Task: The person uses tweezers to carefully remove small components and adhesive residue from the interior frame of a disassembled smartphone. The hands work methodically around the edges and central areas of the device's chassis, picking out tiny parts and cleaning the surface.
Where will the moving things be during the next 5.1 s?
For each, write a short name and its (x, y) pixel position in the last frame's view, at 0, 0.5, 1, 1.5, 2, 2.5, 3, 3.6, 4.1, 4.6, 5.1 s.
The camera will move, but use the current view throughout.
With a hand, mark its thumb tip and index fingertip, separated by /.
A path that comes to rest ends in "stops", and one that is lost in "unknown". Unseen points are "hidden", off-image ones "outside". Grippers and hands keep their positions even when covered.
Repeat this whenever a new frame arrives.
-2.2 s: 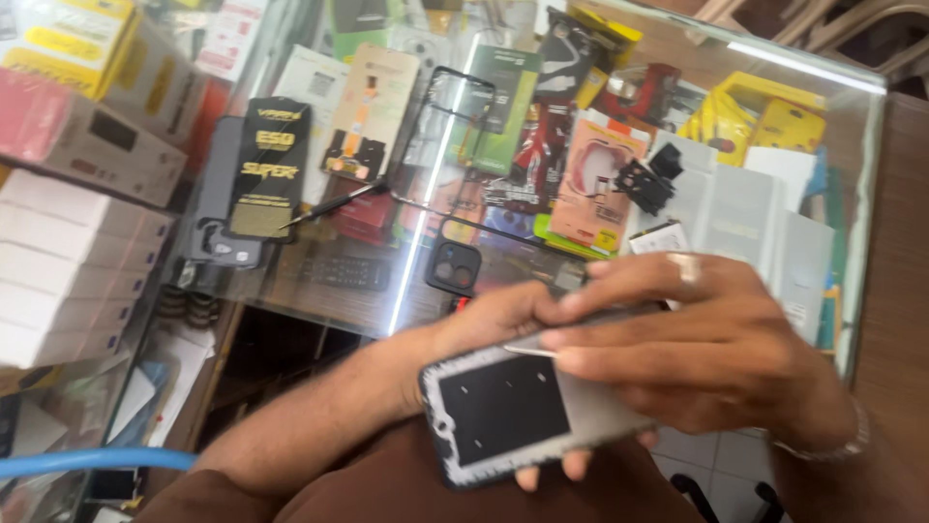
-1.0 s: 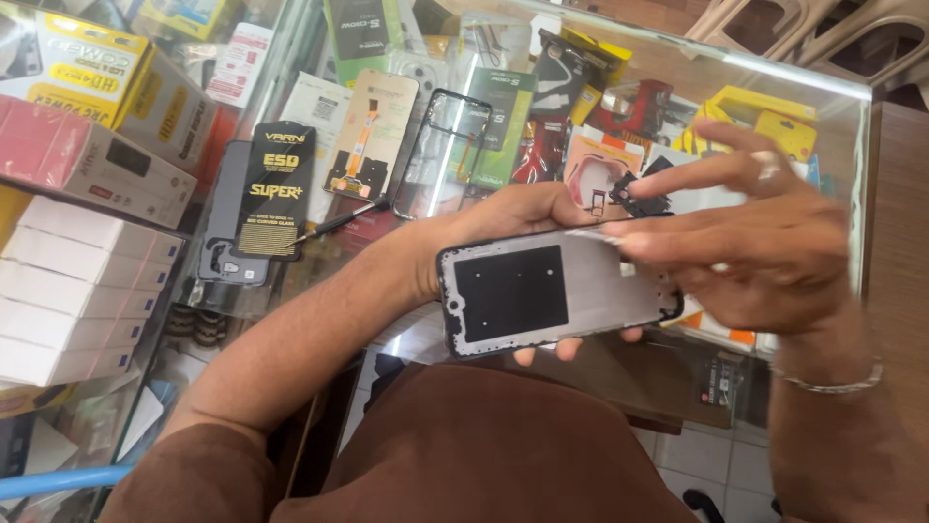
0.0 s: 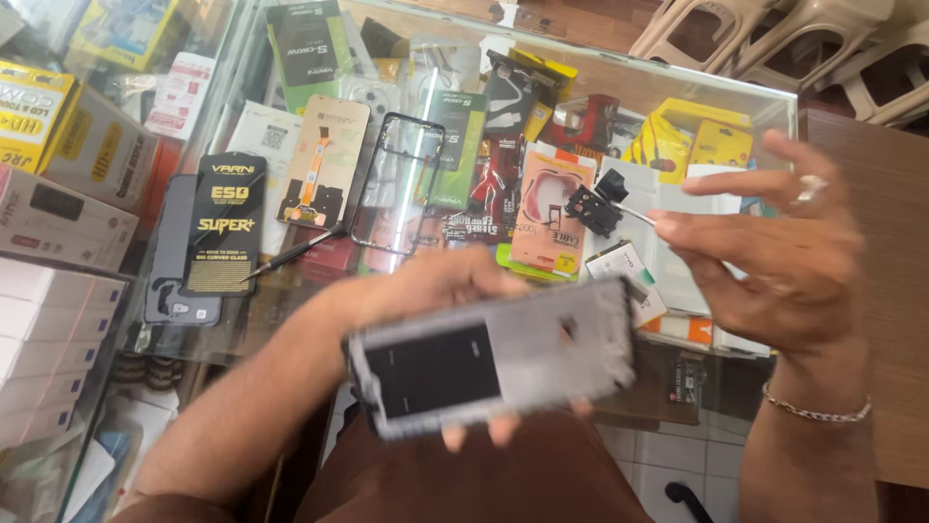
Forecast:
smartphone chassis frame: (491, 359) (543, 314) (540, 342) (516, 331) (515, 331) (511, 339) (509, 342) stops
metal tweezers: (675, 232) (796, 256) (705, 350) (563, 299) (555, 301) (541, 301) (541, 310) (539, 323) (587, 315) (541, 324) (539, 325)
left hand: (514, 278)/(587, 330) (500, 199)/(629, 245) (466, 244)/(593, 268) (460, 237)/(545, 247) (457, 239)/(541, 245) (452, 255)/(522, 243) (452, 261)/(532, 262) (452, 267)/(528, 264) (447, 271)/(528, 271) (444, 267)/(517, 263) (441, 267)/(517, 264)
right hand: (665, 230)/(661, 233) (807, 266)/(803, 246) (676, 360)/(708, 316) (522, 273)/(540, 269) (516, 278)/(533, 275) (506, 287)/(522, 288) (509, 284)/(529, 289) (507, 292)/(527, 297) (556, 269)/(576, 279) (500, 299)/(525, 294) (498, 299)/(520, 293)

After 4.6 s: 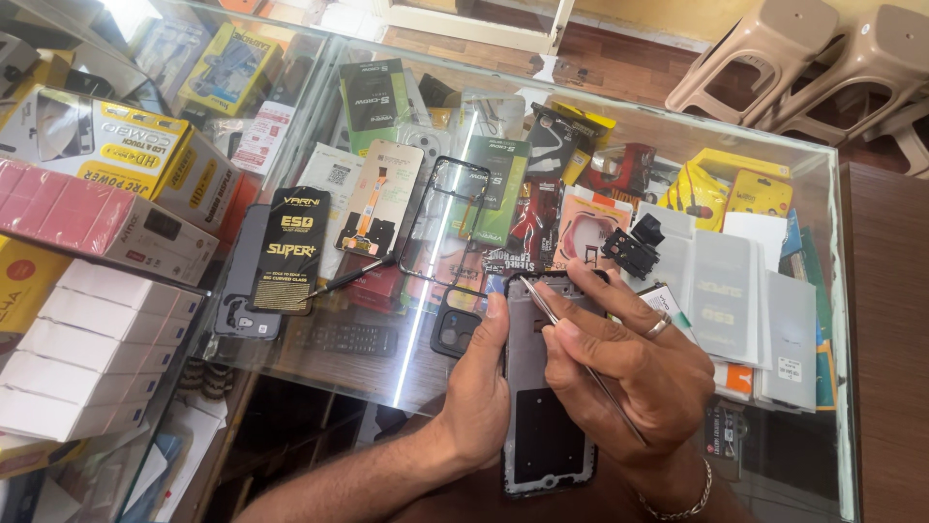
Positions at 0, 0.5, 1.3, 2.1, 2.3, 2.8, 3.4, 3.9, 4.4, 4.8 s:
metal tweezers: (584, 362) (581, 363) (580, 367) (614, 377) (610, 370) (631, 374) (626, 375) (675, 357) (622, 279) (742, 282)
left hand: (489, 302)/(559, 302) (487, 302)/(558, 303) (485, 309)/(559, 308) (486, 319)/(564, 315) (481, 315)/(560, 313) (482, 321)/(562, 318) (481, 320)/(561, 319) (488, 313)/(587, 330) (503, 306)/(602, 335) (500, 298)/(613, 330)
right hand: (544, 335)/(569, 332) (542, 335)/(564, 331) (547, 335)/(570, 340) (578, 332)/(600, 342) (574, 323)/(599, 340) (592, 330)/(625, 341) (586, 328)/(618, 342) (652, 319)/(668, 313) (543, 285)/(553, 267) (723, 220)/(699, 245)

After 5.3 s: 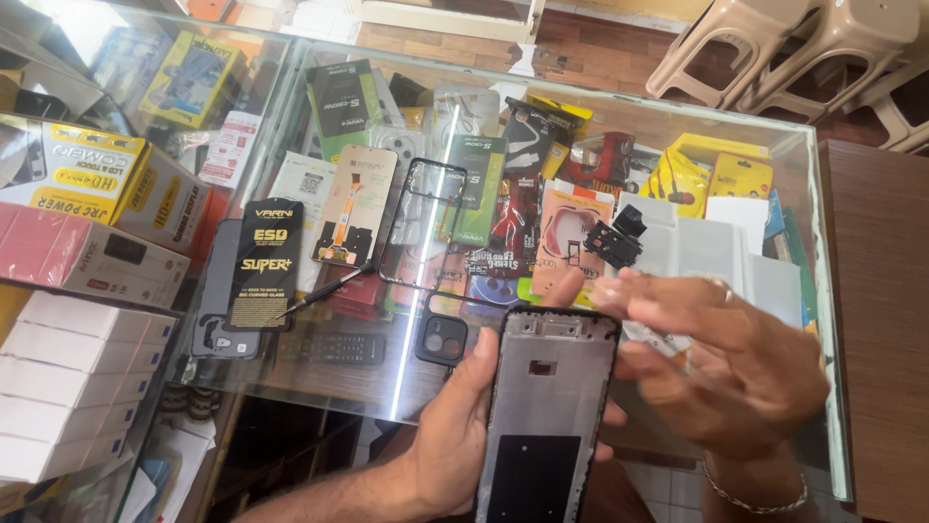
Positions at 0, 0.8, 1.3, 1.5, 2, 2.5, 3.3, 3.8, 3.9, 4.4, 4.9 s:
smartphone chassis frame: (547, 424) (529, 419) (520, 415) (515, 415) (495, 408) (461, 393) (522, 416) (524, 417) (524, 419) stops
metal tweezers: (668, 337) (683, 340) (602, 323) (593, 339) hidden hidden (714, 368) (578, 400) (574, 398) (564, 397) (578, 380)
left hand: (478, 326)/(584, 311) (472, 314)/(579, 323) (455, 312)/(542, 278) (448, 315)/(534, 277) (420, 312)/(507, 270) (381, 305)/(467, 255) (465, 319)/(555, 288) (473, 330)/(554, 334) (475, 333)/(551, 338) (475, 336)/(550, 344) (484, 337)/(574, 360)
right hand: (642, 333)/(650, 299) (647, 305)/(617, 290) (592, 324)/(601, 292) (594, 316)/(616, 299) (568, 317)/(582, 300) (591, 317)/(605, 316) (685, 358)/(695, 339) (531, 366)/(557, 360) (529, 364)/(551, 361) (520, 367)/(542, 360) (552, 371)/(566, 360)

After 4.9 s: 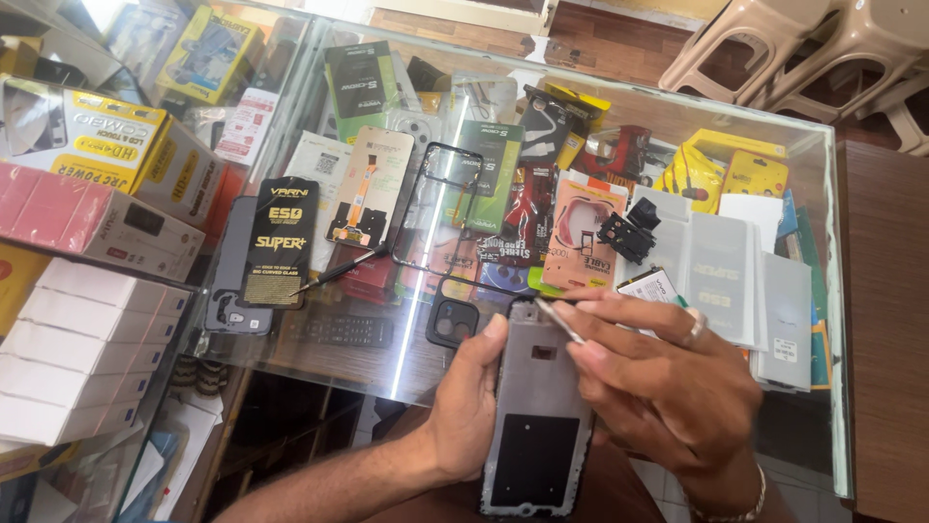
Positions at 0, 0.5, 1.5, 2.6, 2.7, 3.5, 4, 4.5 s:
metal tweezers: (602, 363) (612, 359) (679, 356) (673, 371) (671, 369) (686, 371) (688, 368) (697, 370)
left hand: (500, 319)/(591, 346) (496, 320)/(591, 350) (490, 318)/(590, 322) (490, 316)/(586, 318) (491, 315)/(589, 325) (497, 321)/(588, 309) (489, 321)/(584, 308) (490, 321)/(584, 301)
right hand: (575, 354)/(591, 343) (577, 368)/(594, 342) (641, 349)/(666, 338) (617, 351)/(638, 346) (616, 346)/(639, 344) (659, 351)/(664, 344) (655, 355)/(665, 349) (659, 363)/(676, 354)

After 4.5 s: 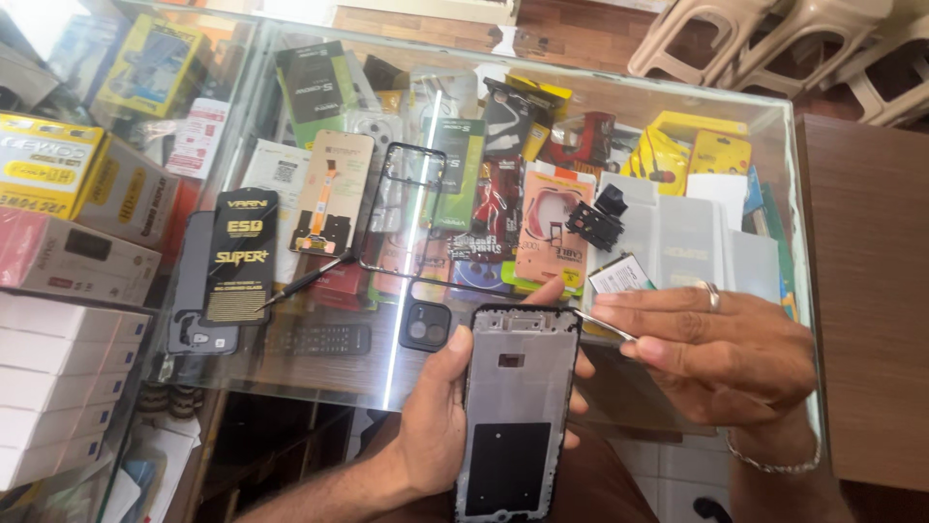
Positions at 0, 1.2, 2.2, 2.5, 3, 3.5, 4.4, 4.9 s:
smartphone chassis frame: (517, 417) (511, 410) (511, 412) (502, 408) stops
metal tweezers: (656, 352) (616, 310) (621, 305) (697, 281) (607, 311) (600, 312) (632, 290) (647, 288)
left hand: (453, 320)/(548, 291) (455, 324)/(548, 326) (449, 332)/(513, 273) (437, 328)/(508, 268) (439, 326)/(503, 270) (435, 326)/(528, 321) (438, 312)/(518, 282) (440, 308)/(513, 268)
right hand: (621, 347)/(634, 338) (557, 305)/(566, 294) (568, 303)/(578, 303) (673, 269)/(640, 289) (550, 304)/(558, 284) (552, 293)/(557, 293) (585, 288)/(572, 277) (683, 287)/(613, 246)

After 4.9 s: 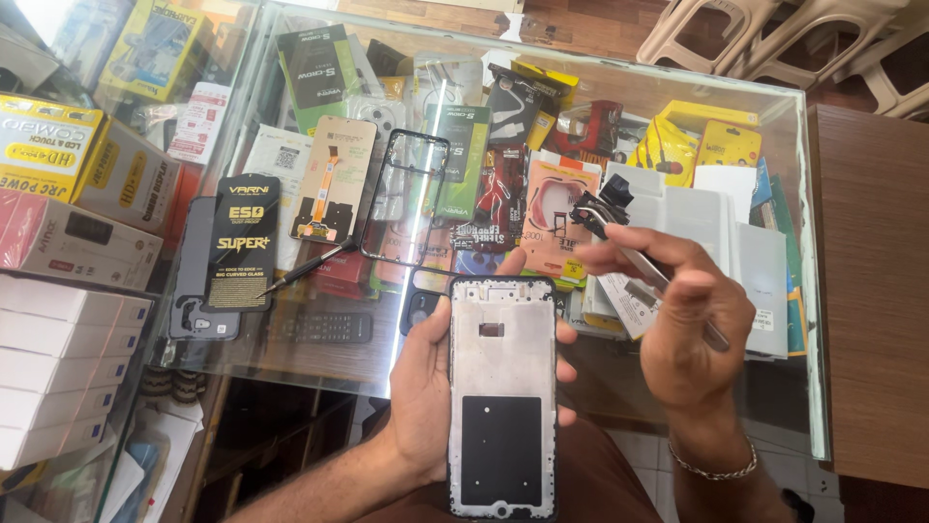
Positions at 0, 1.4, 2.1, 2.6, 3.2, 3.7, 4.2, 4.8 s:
smartphone chassis frame: (502, 397) (514, 397) (511, 402) (501, 397) (498, 399) (503, 404) (503, 410) (505, 416)
metal tweezers: (653, 276) (603, 292) (598, 297) (737, 281) (637, 318) (620, 354) (617, 365) (603, 356)
left hand: (442, 295)/(517, 255) (453, 303)/(553, 312) (449, 309)/(550, 328) (442, 295)/(519, 260) (442, 297)/(536, 290) (441, 303)/(536, 287) (438, 313)/(543, 319) (441, 311)/(541, 313)
right hand: (690, 274)/(619, 233) (559, 294)/(564, 270) (550, 294)/(552, 278) (756, 276)/(709, 236) (621, 321)/(602, 272) (589, 321)/(588, 310) (573, 329)/(579, 319) (570, 357)/(573, 328)

